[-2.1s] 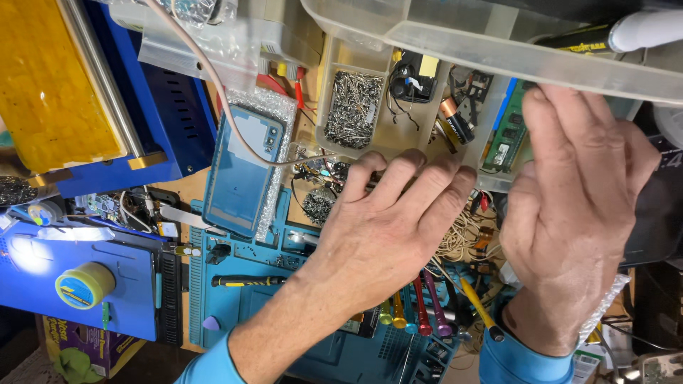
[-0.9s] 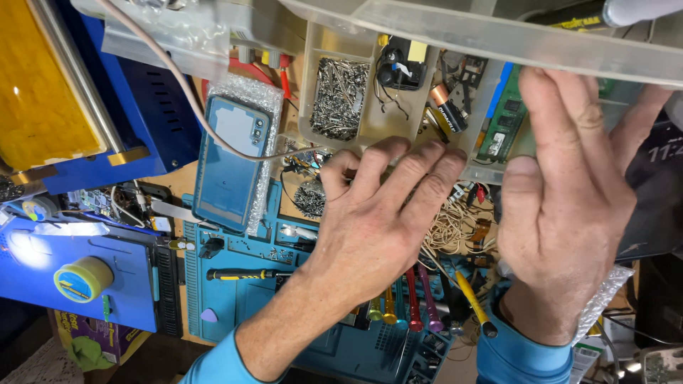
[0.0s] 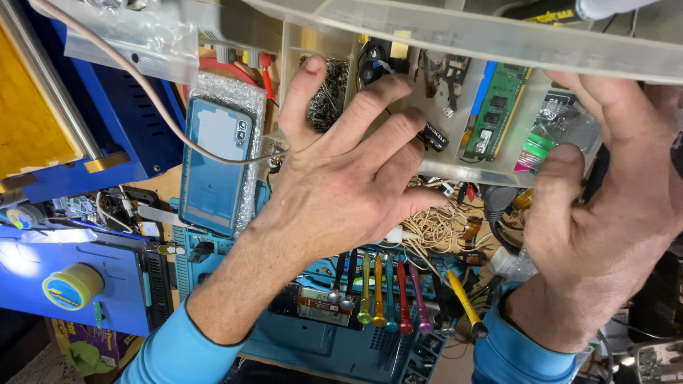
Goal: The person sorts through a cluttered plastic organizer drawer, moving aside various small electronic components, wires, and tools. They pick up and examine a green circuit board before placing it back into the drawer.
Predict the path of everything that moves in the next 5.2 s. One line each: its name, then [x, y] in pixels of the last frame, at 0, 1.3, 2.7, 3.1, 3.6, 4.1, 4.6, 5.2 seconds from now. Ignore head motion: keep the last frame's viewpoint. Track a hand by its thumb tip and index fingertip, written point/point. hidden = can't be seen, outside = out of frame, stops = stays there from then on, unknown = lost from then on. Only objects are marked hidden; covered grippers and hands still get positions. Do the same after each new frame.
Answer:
black and copper battery: [427, 132] [422, 124] [421, 128] [425, 111] [429, 104] [433, 111] stops
left hand: [457, 204]/[407, 152] [383, 176]/[373, 152] [367, 222]/[387, 220] [351, 221]/[366, 219] [349, 224]/[367, 223] [346, 224]/[363, 221] [348, 222]/[363, 219] [468, 186]/[467, 183]
right hand: [577, 146]/[562, 61] [569, 142]/[596, 76] [439, 153]/[435, 156] [448, 151]/[435, 123] [434, 149]/[426, 131] [459, 143]/[457, 121] [597, 142]/[557, 101] [589, 143]/[574, 98]

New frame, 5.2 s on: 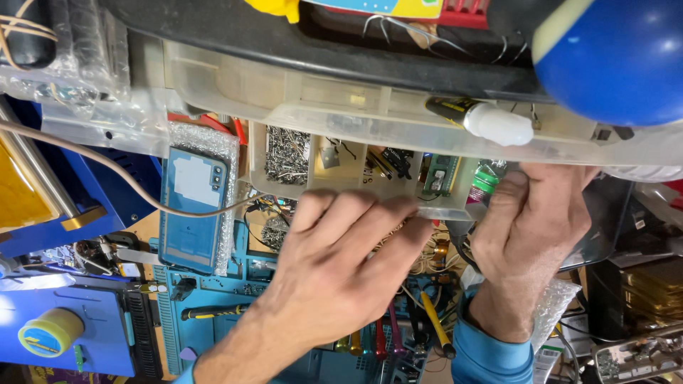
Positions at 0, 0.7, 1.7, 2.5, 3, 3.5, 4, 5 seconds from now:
green RAM circuit board: [440, 174] [440, 174] [463, 155] [460, 152] [459, 156] [452, 153] [456, 162] [346, 186]
left hand: [421, 226]/[422, 221] [474, 225]/[456, 194] [508, 241]/[474, 197] [497, 228]/[452, 185] [483, 222]/[463, 189] [481, 224]/[447, 189] [473, 216]/[453, 187] [292, 250]/[291, 239]
right hand: [527, 177]/[511, 139] [549, 176]/[524, 155] [587, 179]/[563, 161] [585, 174]/[552, 162] [576, 169]/[543, 159] [589, 169]/[544, 159] [565, 164]/[535, 158] [548, 148]/[521, 148]

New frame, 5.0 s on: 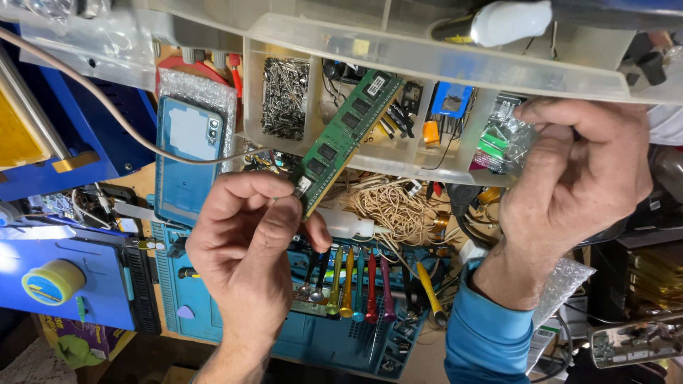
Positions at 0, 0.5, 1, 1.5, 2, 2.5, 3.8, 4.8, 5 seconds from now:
clear plastic drawer with small boards and wires: hidden hidden hidden hidden hidden hidden hidden [406, 59] [403, 76]
green RAM circuit board: [345, 139] [360, 155] [391, 187] [392, 192] [455, 127] [471, 111] hidden hidden hidden
left hand: [286, 204]/[287, 195] [300, 231]/[305, 215] [331, 253]/[334, 241] [338, 261]/[344, 247] [440, 188]/[436, 174] [471, 150]/[444, 154] [404, 60]/[362, 111] [379, 85]/[388, 98] [371, 119]/[372, 130]
right hand: [566, 112]/[535, 112] [565, 110]/[537, 114] [576, 111]/[548, 106] [575, 110]/[547, 108] [571, 107]/[541, 107] [572, 104]/[541, 108] [578, 119]/[560, 117] [447, 145]/[435, 52] [443, 144]/[442, 50]

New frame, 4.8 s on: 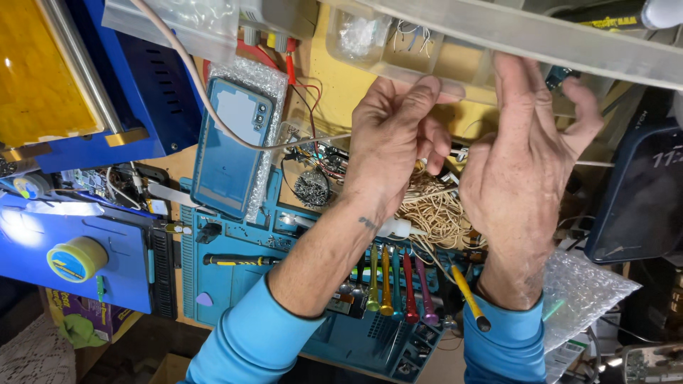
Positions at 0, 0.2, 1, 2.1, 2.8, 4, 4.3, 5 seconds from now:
clear plastic drawer with small boards and wires: [464, 59] [460, 76] [455, 82] [455, 82] [455, 82] [451, 104] [444, 114] hidden
left hand: [435, 84]/[441, 98] [421, 118]/[420, 129] [426, 142]/[434, 113] [557, 161]/[543, 49] [564, 129]/[542, 124] [451, 148]/[430, 135] [452, 138]/[421, 153] [452, 81]/[440, 94]
right hand: [498, 149]/[505, 52] [495, 148]/[515, 51] [623, 141]/[620, 102] [649, 125]/[669, 73] [650, 141]/[664, 101] [650, 147]/[679, 147] [646, 151]/[678, 158] [653, 136]/[677, 152]

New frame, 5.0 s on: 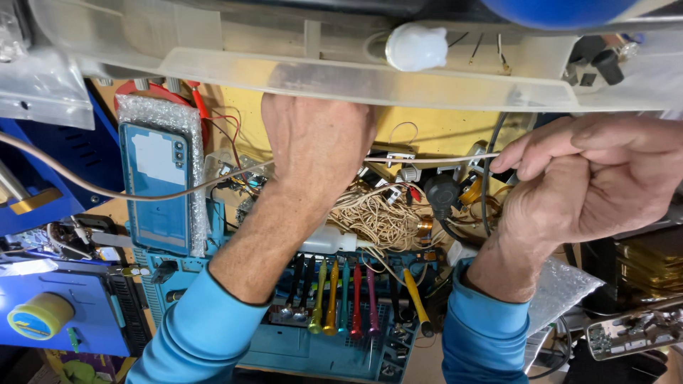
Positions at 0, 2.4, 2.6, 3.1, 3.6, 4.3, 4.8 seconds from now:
metal tweezers: [371, 350] [371, 350] [371, 350] [371, 350] [385, 363] [380, 333] [457, 352]
left hand: [369, 87]/[356, 103] outside outside [240, 378]/[240, 370] [242, 383]/[243, 373] [247, 350]/[242, 333] [243, 301]/[241, 290]

